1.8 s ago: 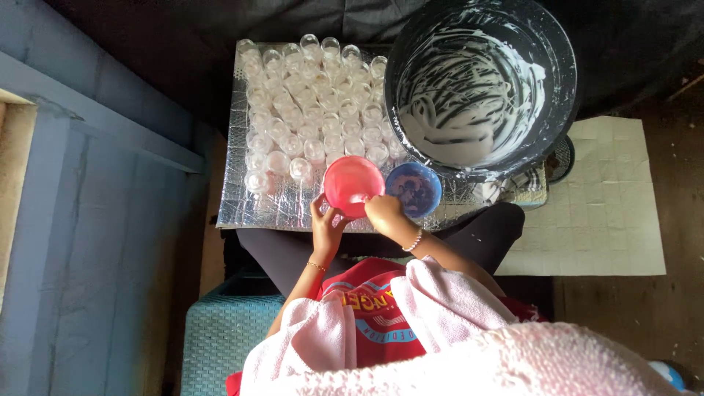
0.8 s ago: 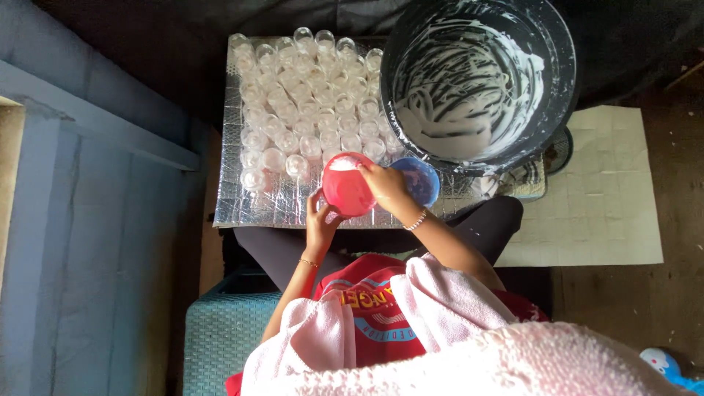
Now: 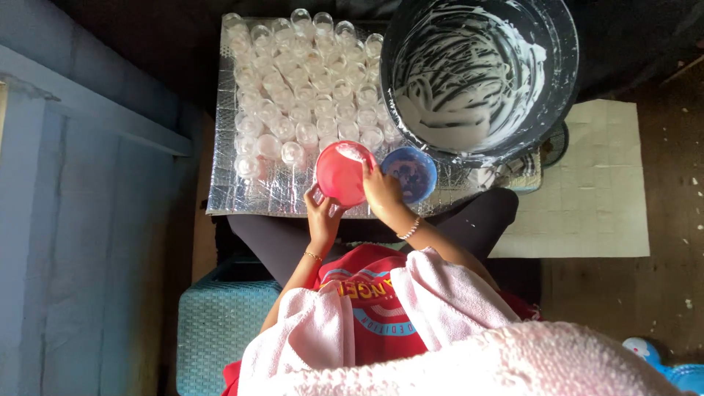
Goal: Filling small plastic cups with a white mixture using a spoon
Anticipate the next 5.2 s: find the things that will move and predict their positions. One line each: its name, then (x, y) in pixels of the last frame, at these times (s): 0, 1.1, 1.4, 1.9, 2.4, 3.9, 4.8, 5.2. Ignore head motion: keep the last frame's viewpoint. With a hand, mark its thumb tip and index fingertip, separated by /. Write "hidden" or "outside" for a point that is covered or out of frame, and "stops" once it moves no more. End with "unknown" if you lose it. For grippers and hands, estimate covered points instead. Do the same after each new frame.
pink plastic spoon: (355, 155) (350, 168) (355, 182) (349, 175) (339, 192) (355, 179) (351, 188) (348, 174)
left hand: (348, 204)/(339, 202) (343, 205)/(334, 201) (338, 204)/(330, 199) (331, 205)/(326, 198) (331, 199)/(326, 194) (343, 204)/(335, 201) stops
right hand: (366, 177)/(361, 163) (372, 180)/(369, 184) (368, 185)/(369, 190) (361, 166)/(366, 174) (351, 183)/(359, 184) (367, 186)/(370, 184) (363, 191)/(367, 198) (364, 184)/(363, 188)

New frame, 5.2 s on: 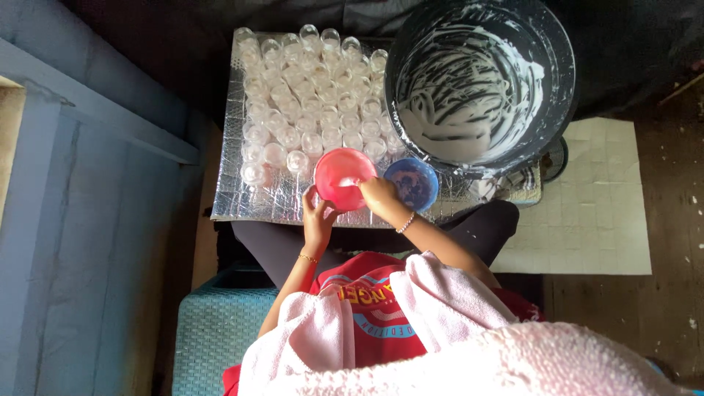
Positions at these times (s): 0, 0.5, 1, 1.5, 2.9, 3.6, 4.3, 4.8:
pink plastic spoon: (351, 181) (350, 184) (348, 168) (346, 165) (352, 187) (342, 182) (353, 197) (352, 190)
right hand: (366, 191)/(365, 195) (367, 191)/(365, 191) (367, 188)/(360, 172) (359, 184)/(355, 179) (363, 190)/(364, 195) (351, 176)/(357, 184) (361, 184)/(367, 186) (359, 176)/(363, 183)

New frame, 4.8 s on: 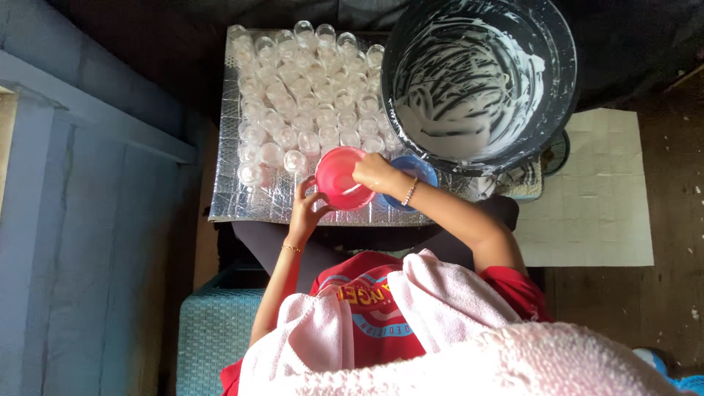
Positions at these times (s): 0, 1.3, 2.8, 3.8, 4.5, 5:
pink plastic spoon: (352, 188) (352, 171) (347, 161) (354, 186) (346, 175) (346, 176)
left hand: (335, 207)/(326, 200) (352, 209)/(341, 207) (351, 210)/(339, 207) (346, 209)/(335, 204) (332, 205)/(326, 197) (330, 203)/(323, 195)
right hand: (358, 174)/(363, 181) (366, 195)/(363, 181) (365, 181)/(358, 168) (365, 189)/(366, 194) (352, 175)/(356, 182) (351, 169)/(361, 178)

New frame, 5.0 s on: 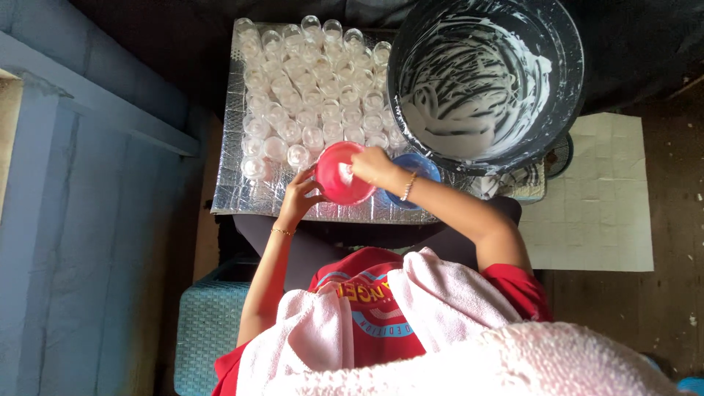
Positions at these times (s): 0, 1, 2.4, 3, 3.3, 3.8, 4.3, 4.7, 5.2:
pink plastic funnel: (347, 173) (348, 173) (344, 171) (350, 173) (350, 172) (350, 173) (353, 174) (344, 169) (335, 161)
pink plastic spoon: (347, 172) (357, 185) (351, 174) (348, 161) (358, 174) (343, 178) (356, 184) (359, 142) (377, 155)
left hand: (330, 198)/(324, 190) (332, 197)/(325, 189) (351, 202)/(340, 200) (338, 202)/(330, 194) (337, 200)/(329, 192) (335, 199)/(328, 190) (337, 201)/(329, 193) (334, 199)/(325, 192) (329, 195)/(317, 190)
right hand: (353, 165)/(361, 174) (363, 170)/(371, 177) (362, 184)/(361, 185) (364, 164)/(361, 175) (373, 167)/(378, 177) (350, 171)/(363, 173) (364, 169)/(374, 171) (392, 147)/(381, 146) (412, 175)/(404, 165)

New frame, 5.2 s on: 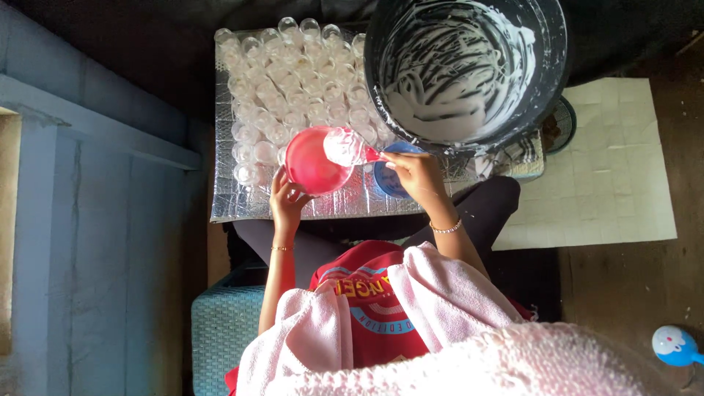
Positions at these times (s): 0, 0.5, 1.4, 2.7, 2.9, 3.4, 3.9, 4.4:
pink plastic funnel: (318, 161) (311, 159) (315, 160) (307, 162) (308, 165) (305, 165) (298, 166) (296, 164)
pink plastic spoon: (353, 150) (351, 160) (347, 159) (358, 157) (363, 156) (363, 159) (369, 156) (386, 150)
left hand: (316, 195)/(304, 191) (312, 191)/(297, 188) (314, 191)/(301, 190) (308, 195)/(295, 193) (308, 196)/(294, 196) (307, 198)/(292, 196) (300, 196)/(286, 199) (302, 195)/(286, 200)
right hand: (391, 165)/(381, 156) (386, 173)/(374, 164) (377, 183)/(365, 170) (384, 182)/(374, 167) (388, 182)/(380, 166) (389, 188)/(382, 171) (393, 185)/(387, 169) (406, 182)/(405, 163)

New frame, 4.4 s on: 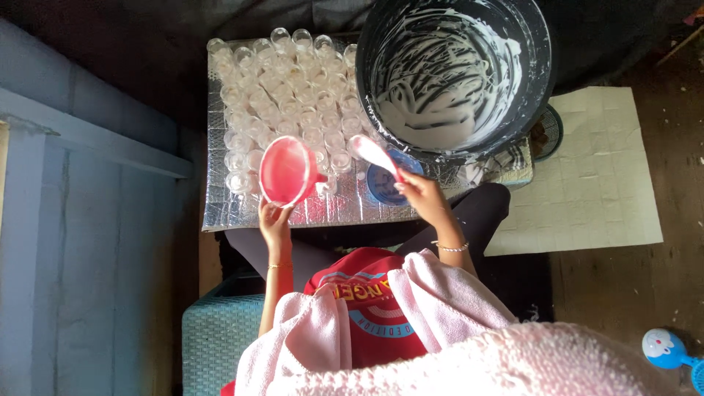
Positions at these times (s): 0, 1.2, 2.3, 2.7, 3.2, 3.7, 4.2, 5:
pink plastic funnel: (289, 172) (399, 187) stops
pink plastic spoon: (378, 157) (406, 192) (406, 192) (406, 192) (406, 192) (406, 192) hidden hidden
small clear plastic cup: (327, 187) (318, 181) (269, 179) (264, 173) (265, 185) stops
left hand: (295, 202)/(279, 207) (342, 188)/(327, 167) (278, 184)/(283, 177) (275, 176)/(278, 172) (294, 196)/(292, 193) (339, 207)/(321, 188) (333, 217)/(319, 187) (332, 217)/(319, 189)
right hand: (399, 189)/(397, 170) (421, 205)/(426, 188) (430, 195)/(450, 169) (429, 195)/(451, 170) (443, 176)/(462, 158) (389, 157)/(392, 137) (278, 134)/(269, 123) (326, 73)/(319, 66)

